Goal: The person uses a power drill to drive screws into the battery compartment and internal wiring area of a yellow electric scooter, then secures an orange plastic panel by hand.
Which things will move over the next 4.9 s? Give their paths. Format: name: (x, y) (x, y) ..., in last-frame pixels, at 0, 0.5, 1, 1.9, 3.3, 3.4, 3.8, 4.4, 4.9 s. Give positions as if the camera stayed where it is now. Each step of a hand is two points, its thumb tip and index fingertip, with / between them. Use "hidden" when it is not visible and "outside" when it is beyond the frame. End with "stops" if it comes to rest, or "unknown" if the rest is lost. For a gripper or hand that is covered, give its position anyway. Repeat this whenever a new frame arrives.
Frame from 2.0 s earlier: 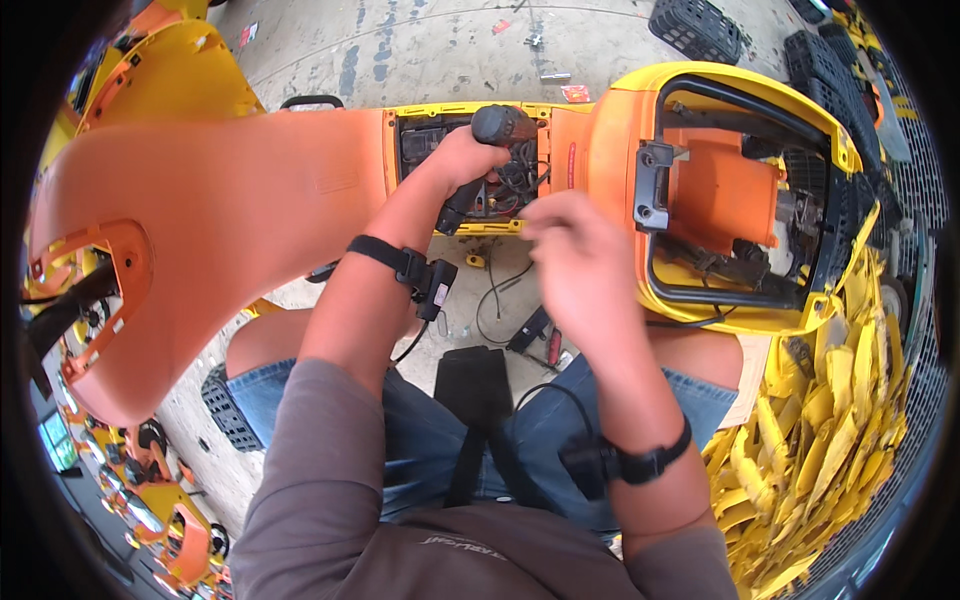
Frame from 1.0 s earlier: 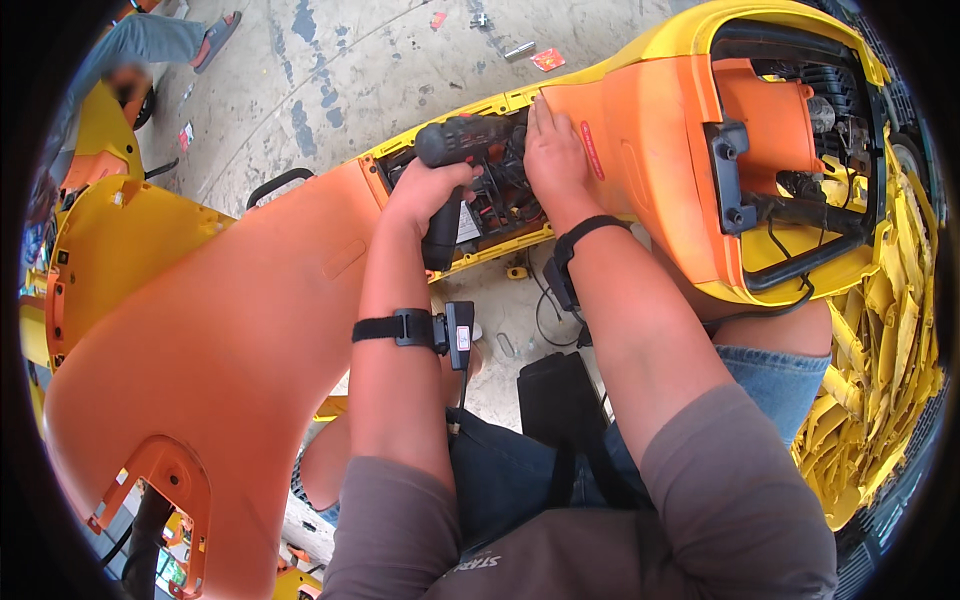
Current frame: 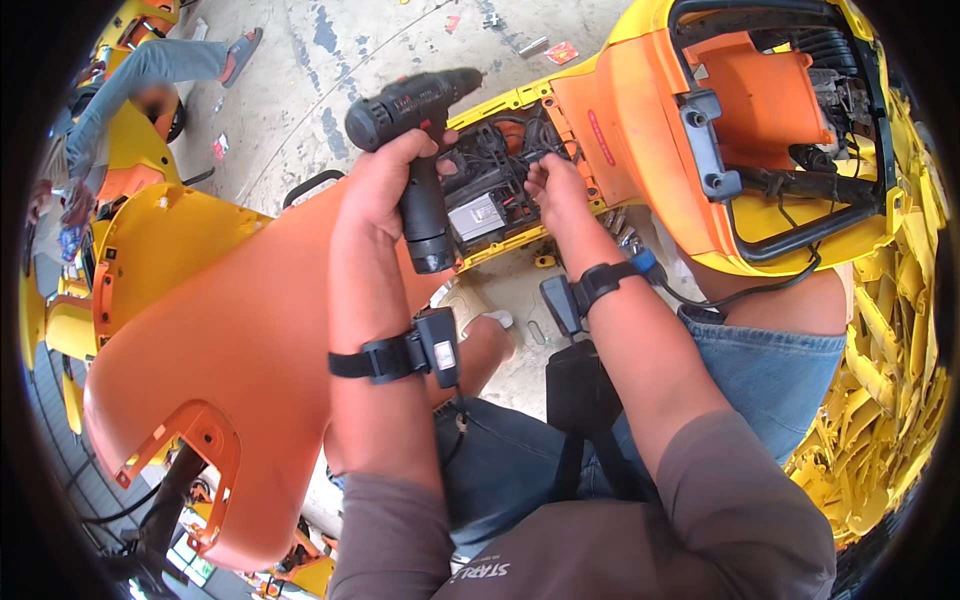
black cordless power drill: (408, 127) (414, 174) (441, 177) (443, 167) (478, 175) (485, 172) (525, 163) (530, 149) (525, 135)
left hand: (435, 143)/(441, 119) (440, 207)/(443, 167) (465, 215)/(468, 181) (466, 204)/(473, 173) (477, 220)/(470, 170) (483, 216)/(474, 163) (524, 195)/(509, 149) (535, 185)/(518, 134) (541, 160)/(520, 124)
right hand: (543, 154)/(538, 156) (527, 125)/(517, 122) (529, 111)/(512, 114) (529, 112)/(514, 113) (535, 116)/(517, 119) (539, 115)/(520, 118) (558, 114)/(536, 112) (555, 113)/(536, 107) (563, 115)/(535, 109)

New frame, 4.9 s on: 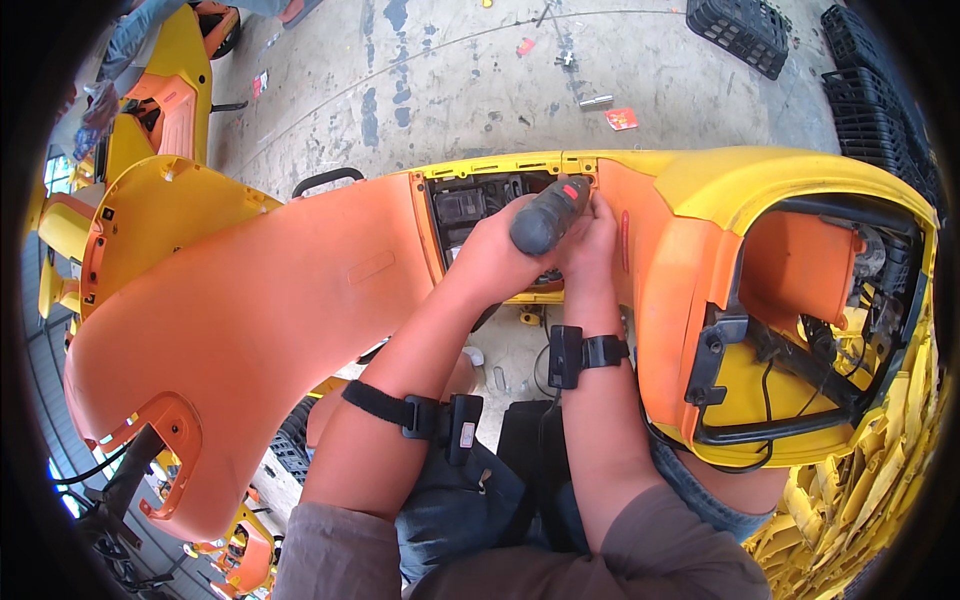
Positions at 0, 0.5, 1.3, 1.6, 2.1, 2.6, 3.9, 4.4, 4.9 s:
black cordless power drill: (549, 217) (554, 210) (553, 205) (541, 198) (555, 202) (556, 206) stops
left hand: (555, 251)/(548, 202) (561, 240)/(551, 200) (573, 228)/(560, 195) (572, 223)/(566, 214) (575, 227)/(567, 199) (573, 232)/(562, 192) (570, 231)/(561, 202) stops
right hand: (596, 193)/(570, 176) (595, 198)/(561, 179) (602, 195)/(561, 174) (598, 189)/(549, 170) (600, 198)/(558, 173) stops

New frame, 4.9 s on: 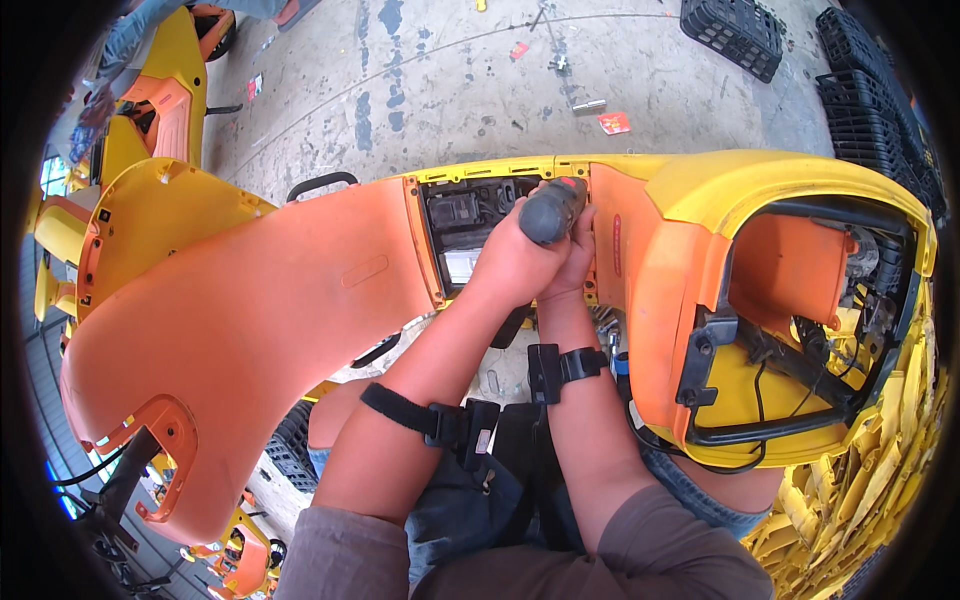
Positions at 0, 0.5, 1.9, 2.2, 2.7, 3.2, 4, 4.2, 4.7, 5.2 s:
black cordless power drill: (550, 213) (543, 207) (451, 197) (422, 198) (271, 300) (375, 339) (538, 384) (535, 336) (563, 327) (510, 385)
left hand: (566, 232)/(553, 206) (563, 227)/(558, 219) (468, 187)/(481, 194) (443, 193)/(458, 199) (295, 325)/(318, 276) (400, 353)/(409, 327) (524, 483)/(484, 390) (343, 543)/(300, 521) unknown
right hand: (593, 209)/(553, 184) (586, 200)/(546, 180) (514, 259)/(512, 252) (503, 413)/(518, 365) (512, 456)/(513, 402) (510, 437)/(508, 374) (500, 403)/(487, 376) (506, 380)/(499, 367) (527, 375)/(519, 347) (474, 426)/(475, 408)

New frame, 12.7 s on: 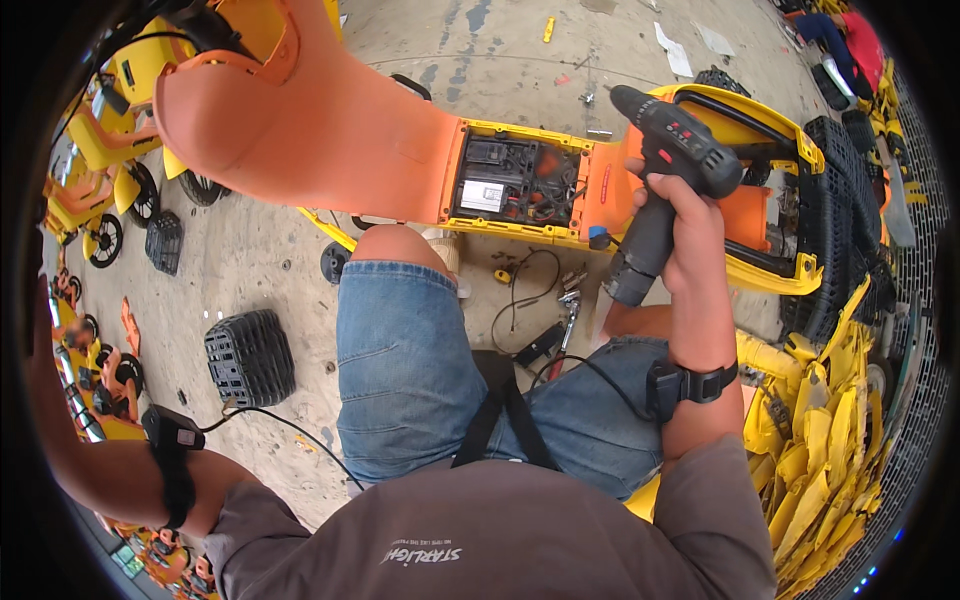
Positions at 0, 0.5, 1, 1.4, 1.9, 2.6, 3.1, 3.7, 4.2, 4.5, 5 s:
black cordless power drill: (672, 150) (630, 156) (635, 163) (633, 164) (632, 161) (617, 157) (575, 167) (581, 169) (579, 170) (580, 173) (583, 177)
black scooter handlebar: hidden hidden hidden hidden (135, 24) (142, 43) (134, 74) (157, 74) (150, 94) (148, 94) (140, 90)
right hand: (657, 179)/(643, 158) (615, 183)/(598, 173) (611, 179)/(599, 181) (611, 183)/(599, 185) (605, 178)/(596, 173) (587, 177)/(585, 170) (548, 184)/(547, 181) (551, 179)/(554, 181) (549, 183)/(551, 184) (548, 186)/(550, 187) (550, 192)/(552, 189)

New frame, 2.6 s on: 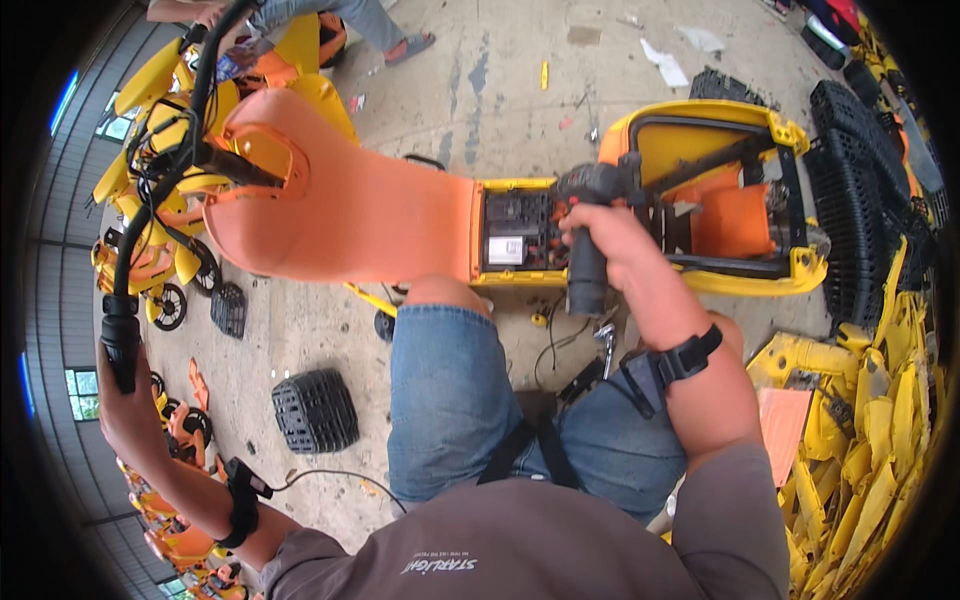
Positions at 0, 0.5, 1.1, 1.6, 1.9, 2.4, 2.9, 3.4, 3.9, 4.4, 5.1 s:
black cordless power drill: (591, 195) (563, 210) (574, 210) (572, 211) (573, 214) (576, 217) (582, 215) (572, 215) (528, 226) (498, 214) (480, 200)
black scooter handlebar: (180, 162) (180, 186) (200, 184) (198, 199) (197, 201) (190, 204) stops
left hand: (134, 350)/(103, 339) (144, 374)/(112, 356) (151, 367)/(123, 355) (148, 368)/(123, 363) (150, 374)/(115, 358) (175, 306)/(125, 291) (353, 260)/(313, 210) (530, 241)/(528, 232) (544, 240)/(547, 233) (511, 220)/(519, 223) (493, 196)/(511, 206)
right hand: (565, 220)/(565, 213) (540, 232)/(541, 228) (547, 226)/(551, 227) (547, 229)/(549, 229) (546, 232)/(549, 233) (548, 238)/(550, 234) (556, 231)/(557, 232) (550, 234)/(550, 234) (522, 266)/(541, 225) (586, 279)/(586, 254) unknown

